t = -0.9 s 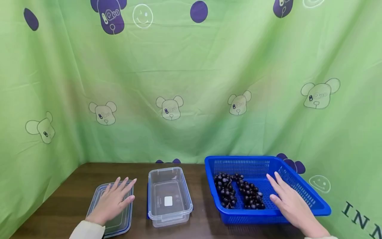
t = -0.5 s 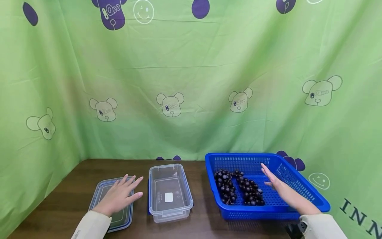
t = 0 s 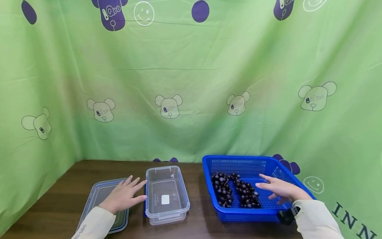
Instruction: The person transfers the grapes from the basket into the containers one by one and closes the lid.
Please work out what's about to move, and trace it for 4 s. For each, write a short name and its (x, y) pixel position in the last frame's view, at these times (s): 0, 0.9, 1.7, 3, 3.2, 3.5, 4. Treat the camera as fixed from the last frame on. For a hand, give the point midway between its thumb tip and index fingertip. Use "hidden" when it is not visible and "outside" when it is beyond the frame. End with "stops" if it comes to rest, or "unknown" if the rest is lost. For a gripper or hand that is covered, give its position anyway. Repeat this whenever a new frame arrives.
right hand: (269, 178) (266, 179) (261, 174) (255, 178) (255, 180) (255, 181) (250, 183)

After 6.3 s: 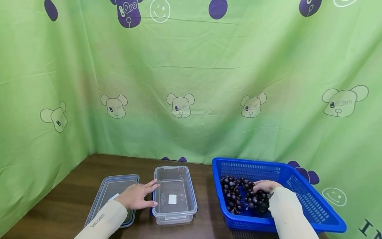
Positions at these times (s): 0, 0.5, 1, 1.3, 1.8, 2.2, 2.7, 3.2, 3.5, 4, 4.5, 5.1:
bunch of dark purple grapes: hidden (257, 192) (257, 185) (256, 184) (251, 182) (240, 180) (226, 178) (210, 178) (204, 177) (191, 177) (181, 180) (173, 181)

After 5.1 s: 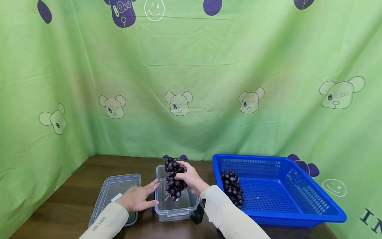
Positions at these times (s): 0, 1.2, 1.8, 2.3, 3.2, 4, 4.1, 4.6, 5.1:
bunch of dark purple grapes: (174, 179) (168, 189) (167, 192) stops
right hand: (186, 170) (179, 180) (178, 186) (175, 188) (205, 168) (253, 163) (255, 164) (254, 174) (250, 177)

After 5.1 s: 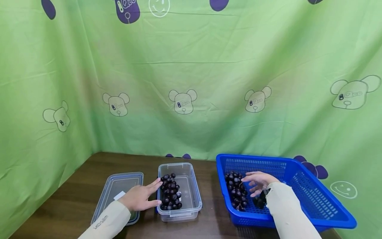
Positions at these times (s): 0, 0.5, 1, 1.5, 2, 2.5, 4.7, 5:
bunch of dark purple grapes: (236, 191) (236, 191) (236, 191) (240, 192) (239, 194) (239, 194) (235, 173) (229, 173)
right hand: (255, 178) (251, 181) (250, 181) (245, 183) (246, 186) (245, 185) (247, 168) (241, 167)

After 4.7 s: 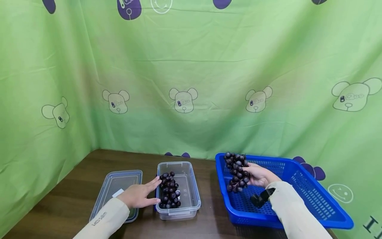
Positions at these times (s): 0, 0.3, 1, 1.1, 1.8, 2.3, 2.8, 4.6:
bunch of dark purple grapes: (237, 171) (232, 171) (212, 174) (208, 174) (189, 174) (188, 173) (184, 180) (185, 190)
right hand: (247, 168) (241, 167) (221, 167) (217, 167) (202, 166) (201, 166) (198, 174) (196, 182)

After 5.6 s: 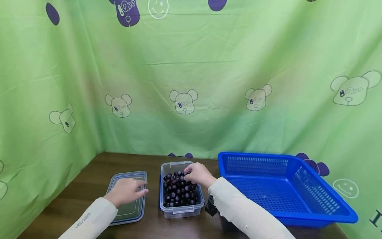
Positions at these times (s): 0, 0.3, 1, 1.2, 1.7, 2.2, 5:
left hand: (157, 188) (142, 190) (114, 205) (114, 208) (113, 210) (111, 213) (112, 216)
right hand: (194, 177) (182, 181) (155, 192) (147, 200) (155, 199) (159, 208) unknown

